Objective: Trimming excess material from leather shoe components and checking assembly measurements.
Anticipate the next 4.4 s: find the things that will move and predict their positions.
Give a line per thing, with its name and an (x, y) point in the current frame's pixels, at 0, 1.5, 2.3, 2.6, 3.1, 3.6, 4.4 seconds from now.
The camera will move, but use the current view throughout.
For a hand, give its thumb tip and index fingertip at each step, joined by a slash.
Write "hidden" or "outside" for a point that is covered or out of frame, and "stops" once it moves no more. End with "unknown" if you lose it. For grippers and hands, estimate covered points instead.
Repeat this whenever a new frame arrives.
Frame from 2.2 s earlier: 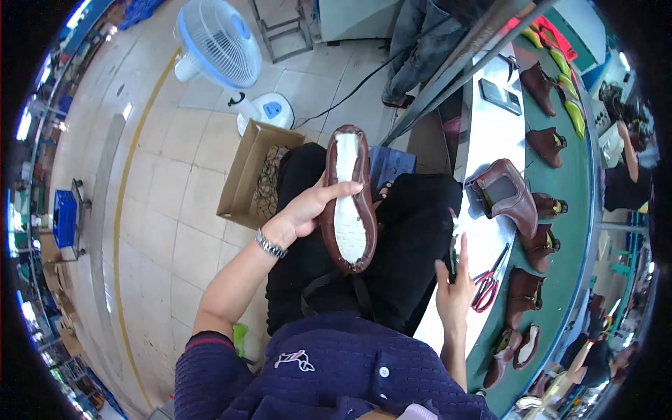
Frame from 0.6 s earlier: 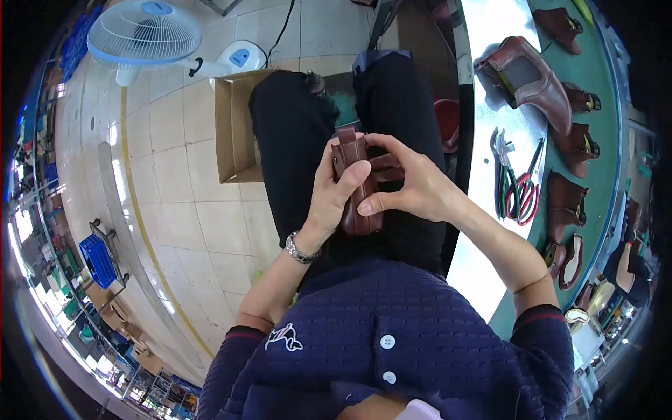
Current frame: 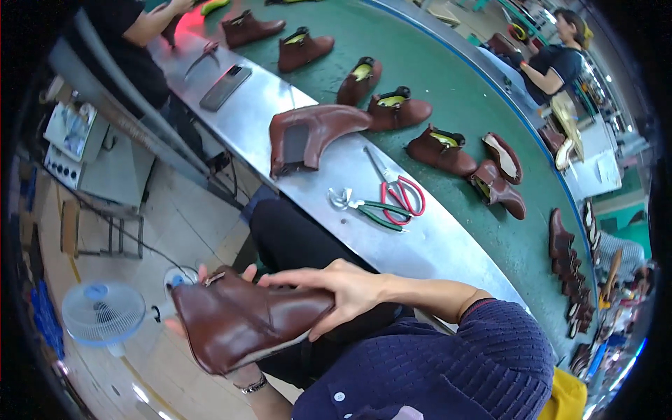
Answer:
brown leather boot with white insole: (252, 320) (519, 244) stops
brown leather boot with loose edges around its white insole: (441, 152) (435, 149) (256, 260) (242, 283) (229, 331) (233, 315) (231, 312)
green-handled pliers: (364, 207) (364, 207) (350, 202) (346, 201) (364, 223) (222, 284) (226, 276)
thin black tie: hidden hidden hidden hidden (204, 324) (209, 298) (206, 302)
left hand: (170, 319)/(209, 264) (271, 281)/(279, 260) (286, 295)/(235, 258) (274, 319)/(217, 288) (208, 326)/(205, 315) (190, 292)/(183, 278) (186, 292)/(183, 277)
right hand: (318, 339)/(271, 271) (451, 129)/(448, 135) (225, 203)/(227, 214) (349, 211)/(346, 181) (352, 219)/(349, 205) (210, 297)/(207, 277) (217, 297)/(208, 266)

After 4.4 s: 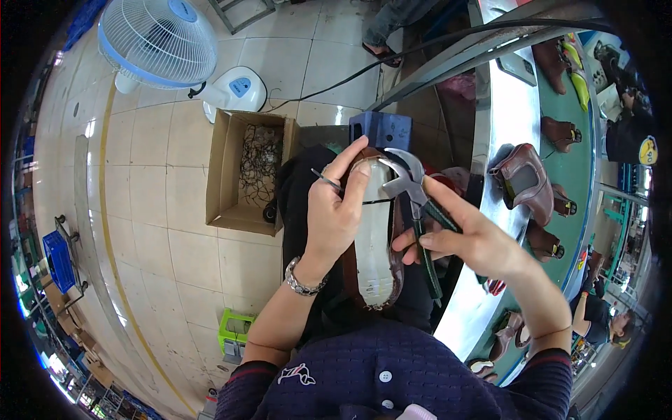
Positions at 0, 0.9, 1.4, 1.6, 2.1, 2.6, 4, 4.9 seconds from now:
green-handled pliers: (418, 208) (420, 200) (385, 171) (390, 177) (450, 214) (499, 234) stops
red-handled scissors: (494, 283) (494, 283) (494, 283) (494, 283) (494, 283) (494, 283) (494, 283) (421, 278)
thin black tie: (370, 201) (371, 207) (367, 199) (370, 200) (354, 192) (332, 187) (314, 191) (360, 193)
left hand: (364, 166)/(368, 144) (370, 168)/(372, 146) (361, 169)/(363, 143) (367, 170)/(371, 141) (355, 194)/(332, 143) (324, 191)/(321, 171) (305, 195)/(299, 183) (339, 193)/(338, 195)
right hand: (424, 236)/(416, 179) (437, 227)/(425, 176) (415, 196)/(394, 135) (409, 205)/(400, 149) (437, 243)/(459, 195) (498, 221)/(519, 215) (533, 225)/(533, 224) (456, 285)/(398, 298)

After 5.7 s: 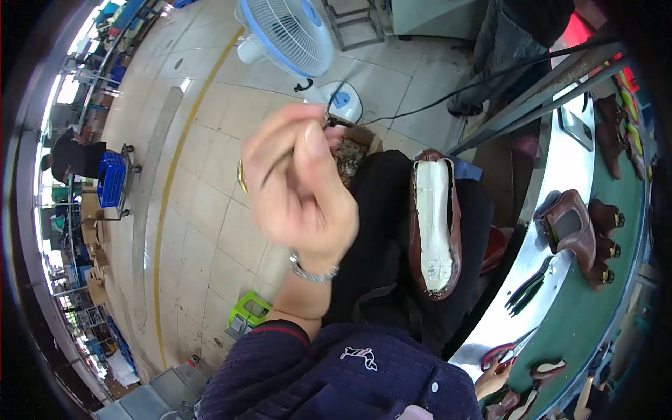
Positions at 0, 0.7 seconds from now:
brown leather boot with loose edges around its white insole: (435, 225) (468, 200)
left hand: (323, 137)/(313, 121) (488, 218)/(501, 181)
right hand: (497, 359)/(511, 360) (527, 272)/(546, 273)

